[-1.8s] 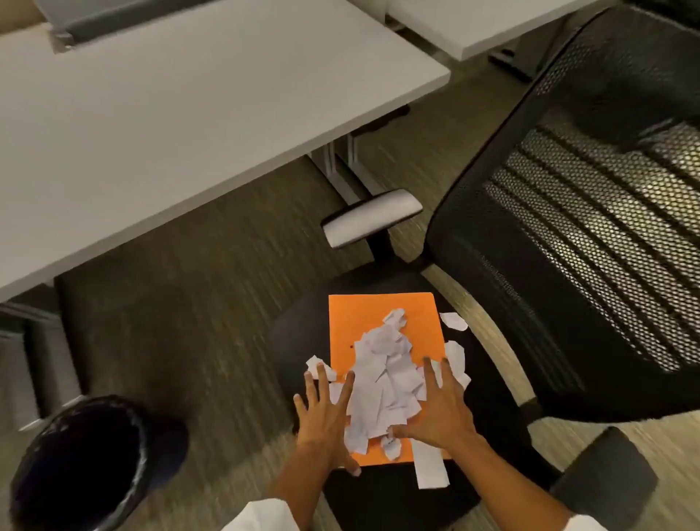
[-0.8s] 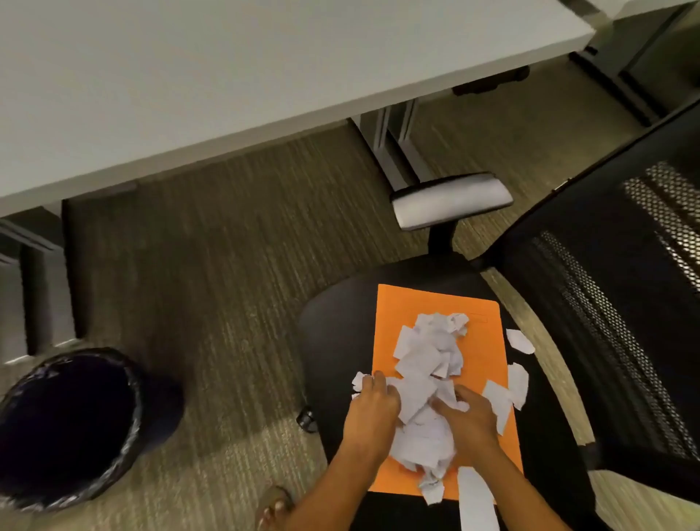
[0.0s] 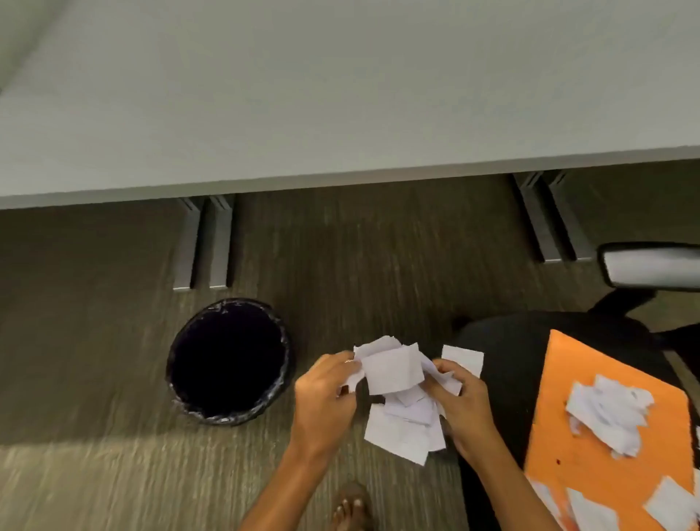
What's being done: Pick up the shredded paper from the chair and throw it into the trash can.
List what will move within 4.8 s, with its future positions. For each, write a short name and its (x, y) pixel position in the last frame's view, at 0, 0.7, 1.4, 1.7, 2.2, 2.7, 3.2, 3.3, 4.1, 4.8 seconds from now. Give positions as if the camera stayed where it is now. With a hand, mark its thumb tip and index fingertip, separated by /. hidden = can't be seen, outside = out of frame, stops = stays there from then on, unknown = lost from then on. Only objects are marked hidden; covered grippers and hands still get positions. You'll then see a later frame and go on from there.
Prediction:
bunch of torn white paper: (402, 394) (241, 361) (251, 366) stops
bunch of torn white paper: (609, 413) (609, 413) (609, 413) (609, 413) (609, 413) (609, 413) (609, 413) (609, 413) (609, 413) (594, 407)
small square white paper scrap: (463, 361) (353, 361) stops
left hand: (345, 383)/(358, 367) (191, 355)/(169, 336) (323, 356)/(300, 340) (445, 398)/(418, 345) (542, 508)/(631, 526) (553, 503)/(565, 504) (607, 476)/(604, 452) (597, 467)/(592, 447) (589, 409)/(586, 402) (572, 397)/(557, 388)
right hand: (421, 376)/(420, 370) (229, 341)/(246, 333) (382, 355)/(391, 355) (563, 429)/(578, 441) outside outside (656, 499)/(671, 510) (660, 502)/(677, 514) (628, 490)/(656, 478) (607, 385)/(620, 383)

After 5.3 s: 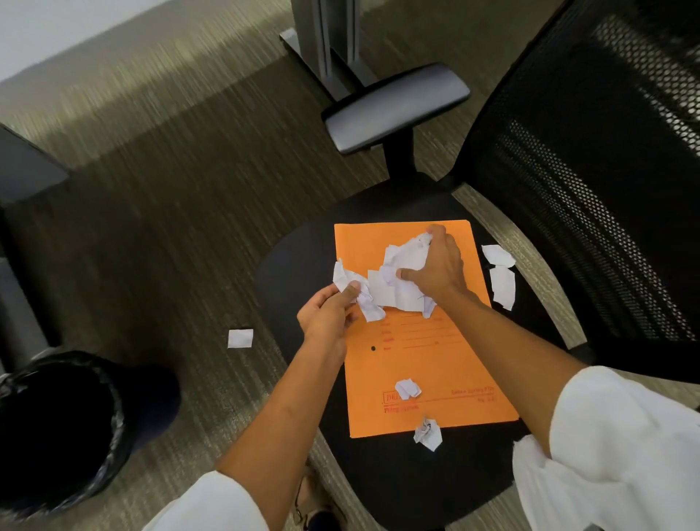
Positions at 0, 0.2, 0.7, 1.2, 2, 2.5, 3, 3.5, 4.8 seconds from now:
bunch of torn white paper: (394, 280) (400, 280) (388, 292) (366, 307) (307, 338) (318, 332) (307, 343) (313, 358) (348, 372)
left hand: (361, 285)/(351, 284) (359, 288)/(349, 285) (376, 309)/(378, 286) (365, 315)/(361, 300) (299, 338)/(287, 327) (294, 331)/(302, 318) (301, 345)/(281, 332) (312, 361)/(296, 347) (352, 374)/(332, 355)
right hand: (397, 271)/(426, 235) (412, 264)/(433, 249) (373, 299)/(387, 283) (352, 328)/(379, 269) (385, 294)/(385, 280) (325, 319)/(334, 297) (376, 304)/(388, 292) (413, 348)/(411, 340) (491, 337)/(502, 332)

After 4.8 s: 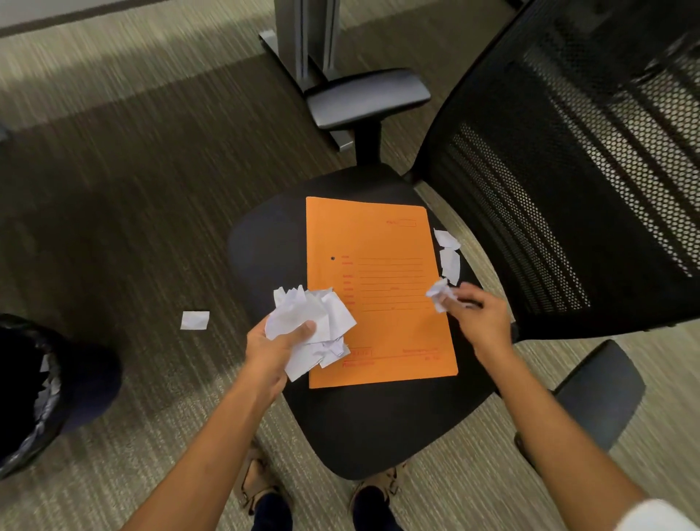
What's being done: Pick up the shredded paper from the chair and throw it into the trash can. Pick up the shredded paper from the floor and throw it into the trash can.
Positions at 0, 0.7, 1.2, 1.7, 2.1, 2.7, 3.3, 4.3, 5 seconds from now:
bunch of torn white paper: (312, 327) (325, 322) (345, 311) (348, 308) (344, 299) (256, 305) outside (51, 385) (51, 385)
left hand: (317, 323)/(299, 307) (339, 311)/(325, 295) (360, 295)/(342, 281) (363, 288)/(346, 277) (346, 286)/(333, 273) (226, 308)/(211, 288) outside (17, 387)/(32, 396) (147, 369)/(149, 372)
right hand: (439, 297)/(447, 291) (439, 270)/(446, 267) (450, 272)/(471, 265) (433, 249)/(437, 238) (386, 248)/(398, 242) (218, 317)/(249, 291) outside/(47, 334) (153, 348)/(166, 335) (192, 338)/(199, 331)

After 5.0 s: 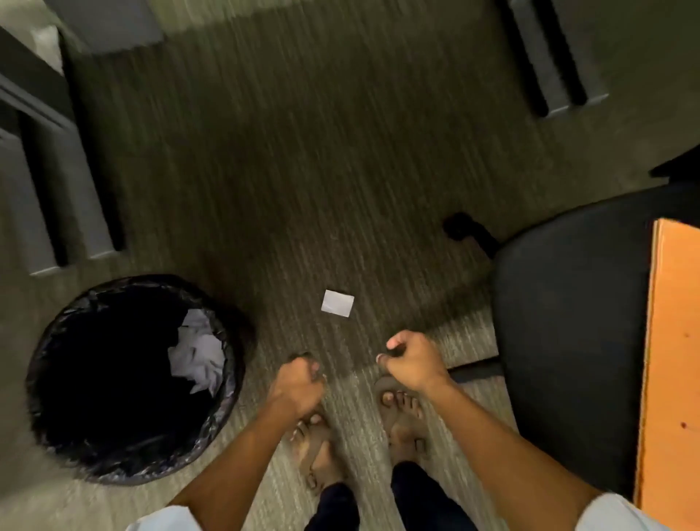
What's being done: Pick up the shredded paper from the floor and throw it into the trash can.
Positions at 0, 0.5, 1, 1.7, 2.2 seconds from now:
small square white paper scrap: (337, 303) (337, 303) (344, 313) (309, 360) (130, 388)
left hand: (319, 380)/(318, 383) (337, 337)/(339, 323) (339, 321)/(336, 308) (315, 362)/(312, 348) (134, 388)/(118, 412)
right hand: (377, 358)/(387, 352) (365, 372)/(373, 363) (361, 342)/(370, 336) (322, 353)/(322, 347) (304, 380)/(313, 371)

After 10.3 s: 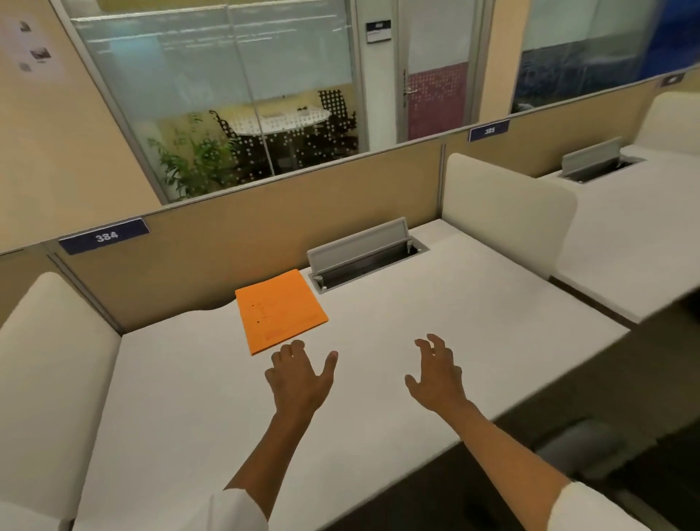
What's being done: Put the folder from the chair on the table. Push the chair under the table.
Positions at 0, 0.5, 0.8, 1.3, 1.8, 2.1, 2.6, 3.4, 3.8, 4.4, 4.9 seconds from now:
black mesh-back office chair: (634, 482) (634, 482) (634, 482) (634, 482) outside outside outside outside outside outside outside
left hand: (334, 351)/(304, 346) (605, 420)/(536, 390) outside outside outside outside outside outside outside outside outside
right hand: (407, 375)/(419, 342) outside outside outside outside outside outside outside outside outside outside

